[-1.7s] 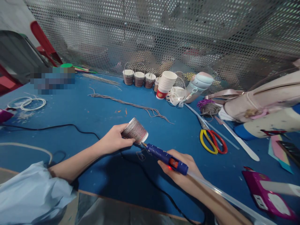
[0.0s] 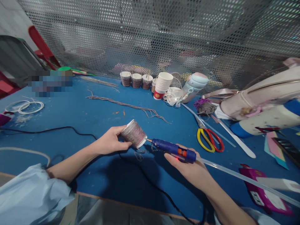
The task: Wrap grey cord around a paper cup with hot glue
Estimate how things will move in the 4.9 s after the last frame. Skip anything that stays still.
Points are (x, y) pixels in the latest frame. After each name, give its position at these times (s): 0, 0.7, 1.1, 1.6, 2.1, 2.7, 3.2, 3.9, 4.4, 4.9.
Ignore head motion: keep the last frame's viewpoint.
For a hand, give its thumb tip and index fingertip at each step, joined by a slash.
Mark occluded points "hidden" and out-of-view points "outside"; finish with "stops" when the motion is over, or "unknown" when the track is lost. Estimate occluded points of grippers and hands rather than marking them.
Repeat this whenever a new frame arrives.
cord-wrapped paper cup: (134, 134) (134, 135) (134, 135) (133, 133) (132, 129) (132, 130) (133, 133) (134, 139) stops
blue hot glue gun: (173, 150) (175, 150) (176, 148) (179, 138) (169, 138) stops
grey cord end: (139, 155) (139, 155) (139, 155) (139, 155) (139, 155) (139, 155) (143, 146) stops
left hand: (131, 143)/(135, 138) (131, 144)/(135, 139) (131, 144)/(136, 140) (131, 143)/(134, 137) (132, 139)/(135, 132) (133, 140)/(135, 133) (133, 141)/(136, 136) (135, 148)/(141, 142) stops
right hand: (166, 153)/(174, 162) (166, 153)/(171, 160) (167, 154)/(170, 159) (171, 140)/(172, 152) (168, 141)/(170, 138) (144, 147)/(147, 137) (146, 145)/(143, 149) (145, 145)/(143, 149) (146, 146)/(144, 151) (146, 146)/(145, 151)

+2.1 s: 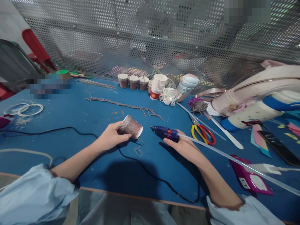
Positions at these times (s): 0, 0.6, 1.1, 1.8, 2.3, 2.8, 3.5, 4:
cord-wrapped paper cup: (131, 127) (131, 128) (132, 131) (134, 135) stops
grey cord end: (139, 149) (139, 149) (142, 141) (142, 141) (143, 142) (143, 142) (145, 141) (145, 140)
left hand: (132, 135)/(134, 130) (133, 136)/(135, 130) (133, 138)/(135, 133) (135, 143)/(140, 139) (135, 143)/(139, 138) (135, 145)/(139, 140) (134, 145)/(139, 140) (133, 146)/(138, 142)
right hand: (165, 137)/(167, 135) (143, 142)/(146, 134) (145, 140)/(142, 145) (144, 140)/(142, 144) (145, 141)/(144, 146) (145, 141)/(144, 146) (146, 141)/(145, 144) (148, 141)/(146, 144)

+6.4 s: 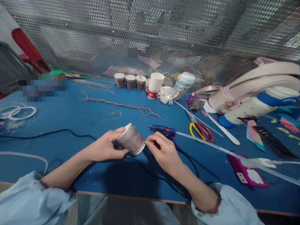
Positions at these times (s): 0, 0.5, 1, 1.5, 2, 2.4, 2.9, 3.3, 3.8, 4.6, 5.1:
cord-wrapped paper cup: (132, 139) (132, 139) (133, 137) (132, 135) (131, 135) (133, 136) (133, 136) (130, 132) (129, 130) (128, 129) (131, 131)
blue hot glue gun: (164, 132) (164, 132) (164, 132) (164, 132) (164, 132) (164, 132) (164, 132) (164, 132) (164, 132) (164, 139) (162, 141)
grey cord end: (146, 142) (148, 144) (147, 142) (144, 145) (142, 145) (144, 145) (144, 145) (142, 147) (148, 146) stops
left hand: (127, 149)/(129, 150) (129, 149)/(132, 150) (132, 145)/(136, 137) (133, 144)/(135, 140) (132, 143)/(133, 141) (133, 145)/(135, 144) (133, 147)/(134, 145) (132, 140)/(132, 138) (130, 137)/(132, 134) (131, 135)/(133, 132) (133, 137)/(134, 135)
right hand: (146, 141)/(145, 145) (148, 146)/(143, 138) (148, 141)/(144, 140) (148, 144)/(143, 140) (145, 145)/(142, 146) (146, 143)/(143, 146) (147, 143)/(144, 148) (146, 146)/(142, 150) (164, 161)/(160, 156) (161, 143)/(164, 146) (159, 145)/(162, 148)

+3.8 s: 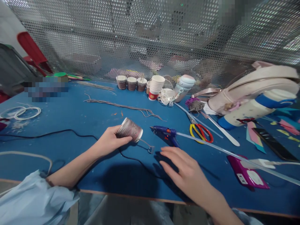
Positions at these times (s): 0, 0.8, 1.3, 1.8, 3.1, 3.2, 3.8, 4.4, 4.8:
blue hot glue gun: (165, 133) (165, 140) (163, 142) (164, 142) (162, 145) (164, 144) stops
right hand: (164, 161)/(161, 156) (162, 143)/(165, 147) (160, 146)/(162, 149) (159, 146)/(164, 151) (158, 149)/(163, 153) (159, 148)/(164, 152) (160, 148)/(165, 153) (161, 146)/(167, 152) (161, 148)/(168, 153)

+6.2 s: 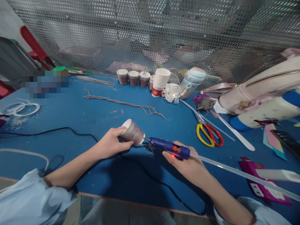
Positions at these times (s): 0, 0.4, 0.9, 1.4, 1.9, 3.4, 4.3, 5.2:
blue hot glue gun: (169, 148) (168, 149) (168, 148) (168, 149) (171, 147) (173, 146) (167, 151) (173, 128)
right hand: (163, 151)/(171, 157) (162, 153)/(168, 158) (163, 152)/(169, 158) (162, 153)/(171, 160) (166, 150)/(169, 154) (166, 150)/(170, 158) (162, 155)/(166, 159) (170, 131)/(168, 128)

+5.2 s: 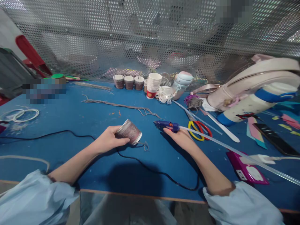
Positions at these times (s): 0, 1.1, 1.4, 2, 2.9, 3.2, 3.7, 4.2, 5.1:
cord-wrapped paper cup: (130, 133) (128, 129) (130, 133) (131, 136) (132, 136) (132, 137) (132, 138) (132, 139) (131, 143)
grey cord end: (144, 146) (140, 140) (141, 141) (143, 139) (144, 138) (144, 138) (145, 138) (146, 140) (147, 149)
left hand: (131, 140)/(133, 135) (130, 137)/(132, 136) (132, 140)/(134, 138) (133, 143)/(136, 140) (133, 145)/(135, 142) (132, 144)/(135, 143) (132, 145)/(135, 144) (132, 147)/(134, 145) (128, 152)/(128, 153)
right hand: (164, 128)/(163, 126) (139, 141)/(141, 140) (142, 141)/(140, 144) (144, 140)/(141, 143) (146, 138)/(143, 142) (147, 138)/(143, 142) (147, 138)/(145, 141) (146, 139)/(144, 142) (142, 145)/(144, 145)

